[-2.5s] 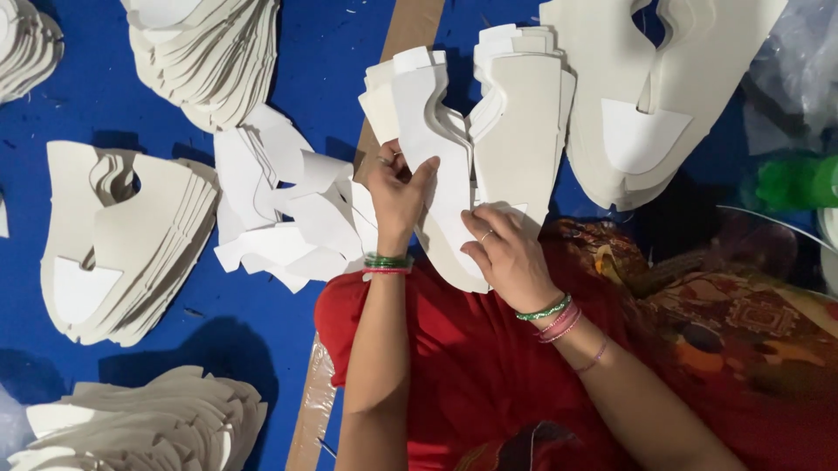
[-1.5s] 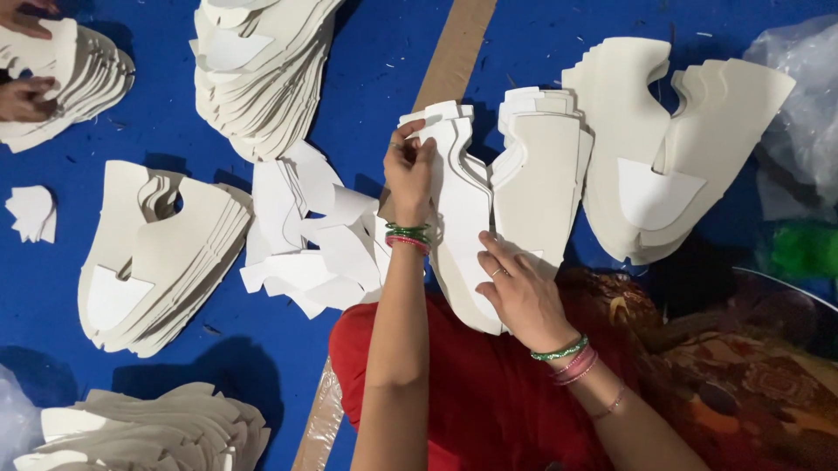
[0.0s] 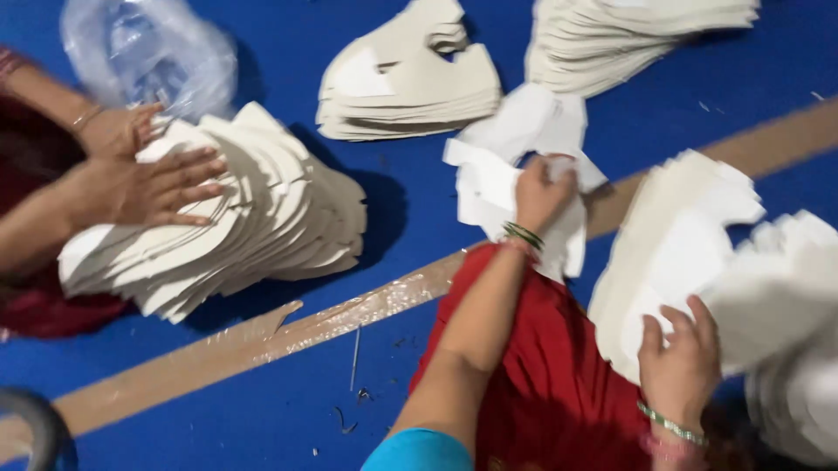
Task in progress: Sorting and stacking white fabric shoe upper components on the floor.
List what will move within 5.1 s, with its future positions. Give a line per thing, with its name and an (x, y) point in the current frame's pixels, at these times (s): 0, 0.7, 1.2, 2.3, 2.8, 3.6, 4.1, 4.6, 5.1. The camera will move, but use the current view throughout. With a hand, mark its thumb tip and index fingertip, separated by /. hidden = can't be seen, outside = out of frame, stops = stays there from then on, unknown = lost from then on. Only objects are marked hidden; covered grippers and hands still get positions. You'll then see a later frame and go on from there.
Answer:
white curved side panel: (563, 216) (520, 197) (572, 230) (608, 244) (714, 332) (713, 332) (803, 325) (584, 204) (490, 193)
left hand: (573, 174)/(568, 162) (507, 154)/(511, 152) (555, 208)/(523, 168) (562, 166)/(576, 169) (589, 184)/(586, 180) (648, 266)/(656, 249) (668, 293)/(691, 273) (569, 214)/(562, 192) (575, 233)/(584, 232)
right hand: (638, 322)/(661, 308) (550, 238)/(547, 234) (564, 261)/(561, 255) (627, 272)/(635, 263) (785, 354)/(783, 345) (767, 383)/(798, 365) (785, 390)/(812, 364) (709, 376)/(713, 359) (636, 362)/(635, 345)

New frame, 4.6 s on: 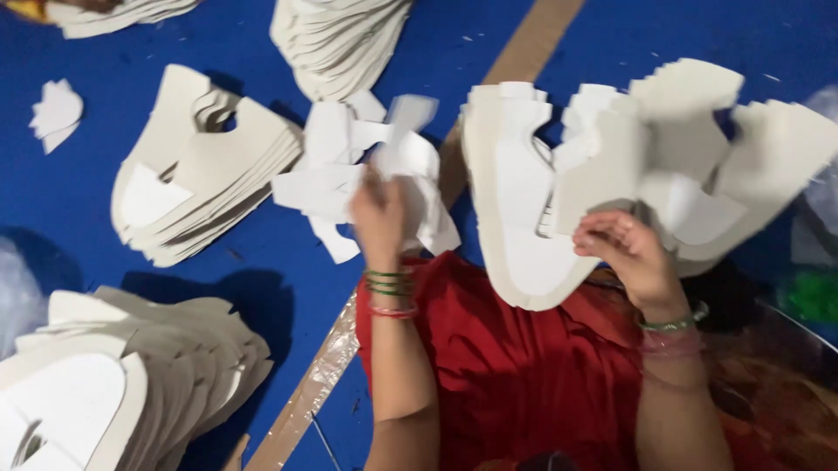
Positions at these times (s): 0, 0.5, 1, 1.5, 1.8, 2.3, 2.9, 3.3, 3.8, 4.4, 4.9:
white curved side panel: (406, 164) (313, 210) stops
white curved side panel: hidden (426, 164) (433, 208) (550, 184) (643, 166) (606, 206) (699, 213) (599, 227) (593, 220) (594, 216) (593, 225)
left hand: (396, 182)/(380, 166) (425, 188)/(433, 182) (408, 225)/(413, 200) (409, 188)/(355, 155) (556, 255)/(569, 218) (557, 260)/(567, 242) (528, 251)/(531, 229) (542, 277)/(531, 279) (541, 273)/(532, 283) (547, 264)/(552, 256) (555, 273)/(566, 260)
right hand: (584, 244)/(579, 228) (526, 273)/(518, 257) (438, 192)/(418, 177) unknown

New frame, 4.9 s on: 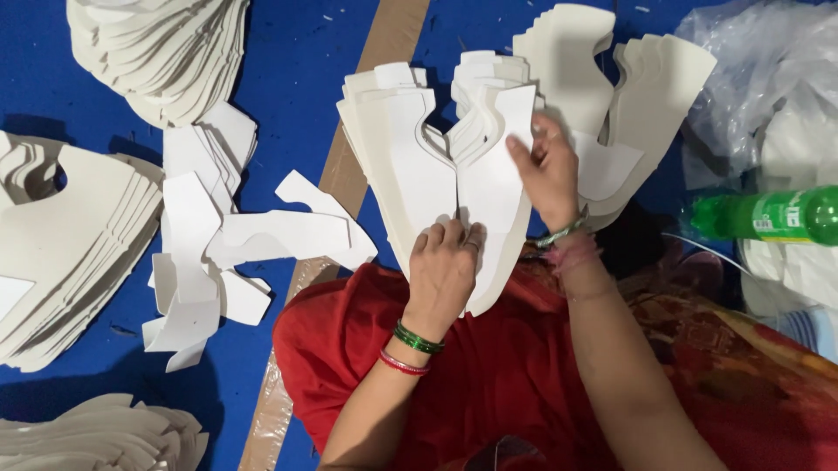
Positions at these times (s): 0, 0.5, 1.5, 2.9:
white curved side panel: (498, 177) (491, 175) (484, 187) (504, 135)
left hand: (468, 243)/(476, 226) (461, 246)/(469, 226) (451, 256)/(458, 244) (435, 138)/(414, 95)
right hand: (504, 149)/(522, 139) (508, 112)/(512, 102) (517, 119)/(545, 87) (419, 256)/(413, 206)

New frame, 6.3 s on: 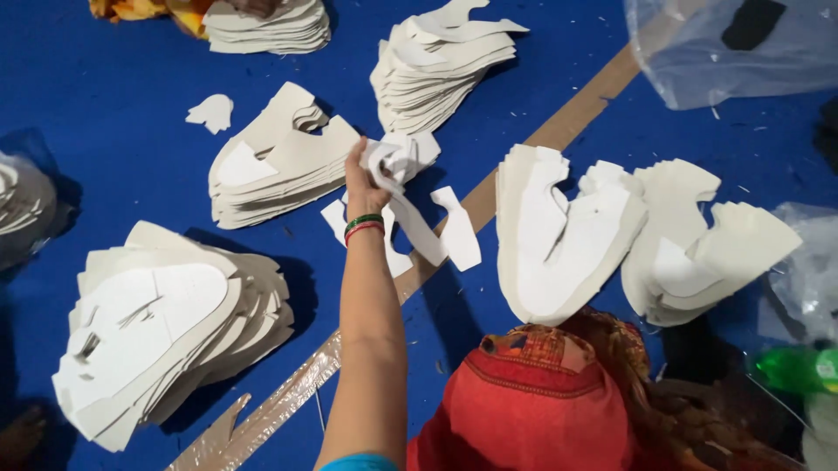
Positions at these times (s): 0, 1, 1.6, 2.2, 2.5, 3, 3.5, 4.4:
white curved side panel: (540, 222) (540, 222) (540, 222) (540, 222) (540, 222) (519, 183) (522, 160) (522, 160)
white curved side panel: (397, 183) (428, 192) (351, 166) stops
white curved side panel: (596, 229) (596, 229) (596, 229) (596, 229) (596, 229) (558, 209) (543, 203) (543, 203)
stack of cream shoe uppers: (563, 239) (563, 239) (563, 239) (563, 239) (542, 202) (529, 212) (538, 180) (538, 180)
left hand: (370, 150)/(376, 153) (395, 165)/(398, 161) (451, 258)/(432, 230) (475, 223)/(466, 217) (488, 217)/(460, 200) (485, 230)/(465, 214) (468, 237)/(465, 219) (463, 215)/(464, 202)
right hand: (784, 427)/(784, 398) (472, 299)/(468, 275) (484, 280)/(482, 271) (493, 326)/(492, 320) (555, 259)/(568, 259) (550, 243)/(584, 236) (633, 428)/(601, 414) (616, 229)/(613, 222)

